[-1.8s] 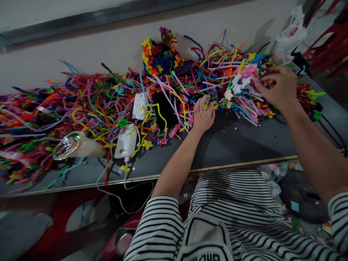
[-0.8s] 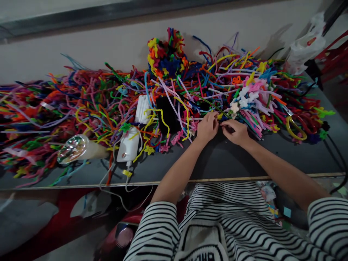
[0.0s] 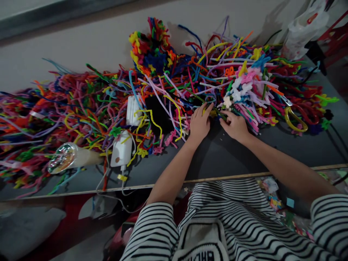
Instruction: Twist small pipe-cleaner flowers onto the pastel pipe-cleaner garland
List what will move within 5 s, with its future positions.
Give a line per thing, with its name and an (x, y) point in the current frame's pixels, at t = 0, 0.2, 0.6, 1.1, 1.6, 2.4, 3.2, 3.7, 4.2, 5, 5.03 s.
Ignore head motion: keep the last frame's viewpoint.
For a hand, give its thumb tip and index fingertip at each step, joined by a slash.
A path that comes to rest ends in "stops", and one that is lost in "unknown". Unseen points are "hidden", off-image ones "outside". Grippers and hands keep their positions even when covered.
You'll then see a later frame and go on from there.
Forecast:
olive green pipe cleaner: (217, 112) (217, 111) (207, 108) (215, 109) (215, 108) (218, 107) (219, 87) (216, 79) (222, 120) (218, 121) (218, 121)
left hand: (206, 118)/(213, 104) (206, 118)/(212, 106) (204, 113)/(199, 99) (208, 118)/(197, 103) (207, 117)/(194, 102) (202, 115)/(192, 98) (204, 116)/(202, 105) (216, 129)/(221, 125) (220, 128)/(222, 120) (214, 127)/(220, 123) (214, 128)/(221, 123)
right hand: (221, 119)/(219, 112) (222, 117)/(220, 113) (230, 113)/(227, 119) (249, 106)/(239, 98) (256, 108)/(247, 96) (256, 107)/(245, 108) (253, 102)/(240, 107) (232, 111)/(231, 114) (220, 120)/(221, 120) (215, 127)/(216, 123) (216, 127)/(217, 123)

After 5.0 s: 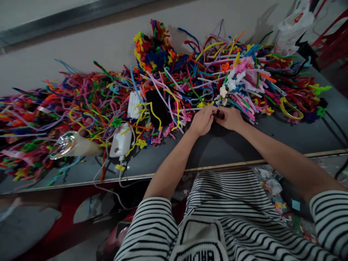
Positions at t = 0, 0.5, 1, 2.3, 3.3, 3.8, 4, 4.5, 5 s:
olive green pipe cleaner: (215, 111) (215, 99) (214, 84) (321, 139) (246, 116) (212, 105) (211, 104) (222, 113) (211, 104)
left hand: (211, 117)/(217, 113) (205, 104)/(204, 98) (203, 98)/(208, 106) (219, 114)/(222, 111) unknown
right hand: (213, 118)/(214, 114) (229, 99)/(225, 99) (224, 103)/(223, 103) (340, 143)/(316, 134) (232, 90)/(210, 117) unknown

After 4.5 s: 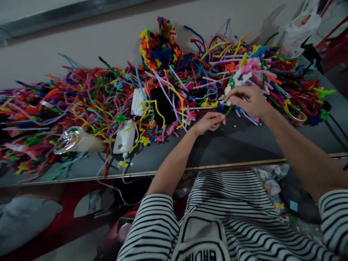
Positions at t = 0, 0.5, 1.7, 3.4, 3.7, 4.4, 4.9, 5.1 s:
olive green pipe cleaner: (227, 112) (216, 103) (220, 110) (204, 99) (206, 101) (207, 99) (211, 98) (212, 100)
scissors with red and yellow handles: (295, 107) (295, 107) (295, 107) (295, 107) (294, 106) (273, 113) (246, 123) (238, 120)
left hand: (226, 114)/(222, 123) (211, 98)/(213, 112) (228, 111)/(216, 92) (205, 95)/(209, 107) (205, 96)/(210, 109) (209, 96)/(208, 112) (208, 96)/(208, 113) (209, 97)/(209, 115)
right hand: (228, 97)/(224, 100) (222, 106)/(221, 108) (219, 104)/(220, 107) (290, 105)/(299, 105) (290, 116)/(299, 109) unknown

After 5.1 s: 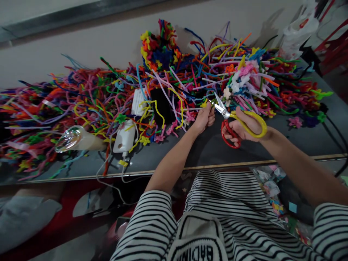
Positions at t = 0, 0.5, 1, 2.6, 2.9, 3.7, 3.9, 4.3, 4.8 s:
olive green pipe cleaner: (211, 102) (220, 106) (218, 105) (215, 112) (213, 116) hidden hidden hidden hidden
scissors with red and yellow handles: (235, 121) (234, 117) (237, 117) (298, 109) (304, 109) stops
left hand: (208, 98)/(208, 116) (220, 108)/(215, 121) (216, 102)/(211, 119) (218, 112)/(218, 108) (198, 100)/(209, 102) (218, 112)/(219, 110) (217, 110)/(218, 109) (215, 109)/(215, 105) (209, 99)/(206, 95)
right hand: (231, 109)/(227, 131) (232, 104)/(227, 128) (236, 102)/(230, 128) (296, 108)/(310, 102) (224, 121)/(221, 117) (217, 119)/(212, 115) (214, 118)/(210, 114) (214, 115)/(208, 111) (214, 113)/(211, 110)

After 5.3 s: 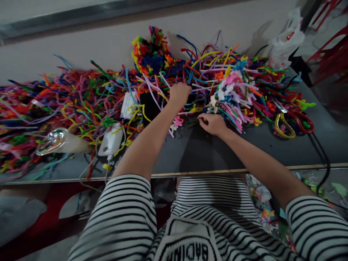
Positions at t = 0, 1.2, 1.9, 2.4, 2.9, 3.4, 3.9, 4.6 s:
lavender pipe cleaner: hidden (250, 102) (203, 115) (204, 111) (204, 112) (205, 112) (207, 112) (206, 118)
left hand: (188, 92)/(190, 93) (202, 126)/(199, 133) (199, 119)/(203, 120) (198, 108)/(200, 114) (202, 114)/(203, 112) (201, 115)/(206, 112) (200, 113)/(203, 107) (204, 118)/(203, 123)
right hand: (201, 120)/(197, 119) (204, 123)/(201, 118) (207, 115)/(206, 113) (208, 112)/(206, 112) (207, 117)/(204, 116) (205, 116)/(202, 119) (205, 115)/(205, 119) (205, 122)/(210, 128)

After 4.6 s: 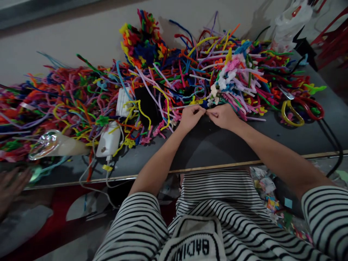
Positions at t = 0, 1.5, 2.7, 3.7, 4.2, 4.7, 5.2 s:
lavender pipe cleaner: (207, 110) (205, 107) (206, 106) (210, 116) (210, 113) (213, 120) (209, 115)
left hand: (205, 110)/(204, 116) (206, 106)/(206, 110) (207, 107)/(208, 110) (206, 116)/(206, 118) (204, 111)/(209, 110) (209, 119)/(209, 119) (208, 110)/(207, 114)
right hand: (207, 114)/(212, 121) (207, 112)/(205, 114) (208, 109)/(205, 109) (207, 118)/(210, 118) (209, 113)/(210, 117) (211, 119)/(211, 121) (209, 114)/(211, 117)

